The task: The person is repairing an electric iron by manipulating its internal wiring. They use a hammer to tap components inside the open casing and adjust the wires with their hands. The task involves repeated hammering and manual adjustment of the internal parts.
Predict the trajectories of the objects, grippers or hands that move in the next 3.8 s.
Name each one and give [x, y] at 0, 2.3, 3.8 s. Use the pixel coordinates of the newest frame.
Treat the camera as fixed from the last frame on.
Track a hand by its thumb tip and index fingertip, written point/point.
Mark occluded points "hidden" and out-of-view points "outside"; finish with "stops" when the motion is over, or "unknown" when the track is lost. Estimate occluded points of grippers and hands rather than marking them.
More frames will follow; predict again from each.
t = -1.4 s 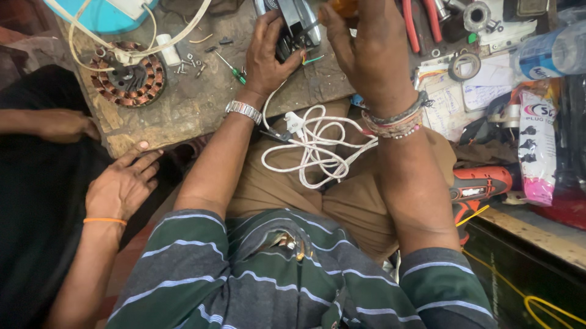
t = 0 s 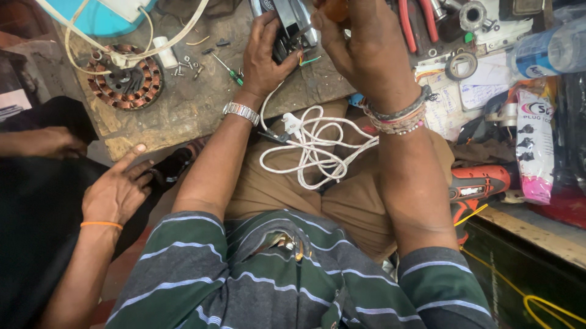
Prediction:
orange-handled screwdriver: [333, 11] [309, 12] outside
right hand: [323, 20]/outside [314, 12]/outside [293, 14]/outside

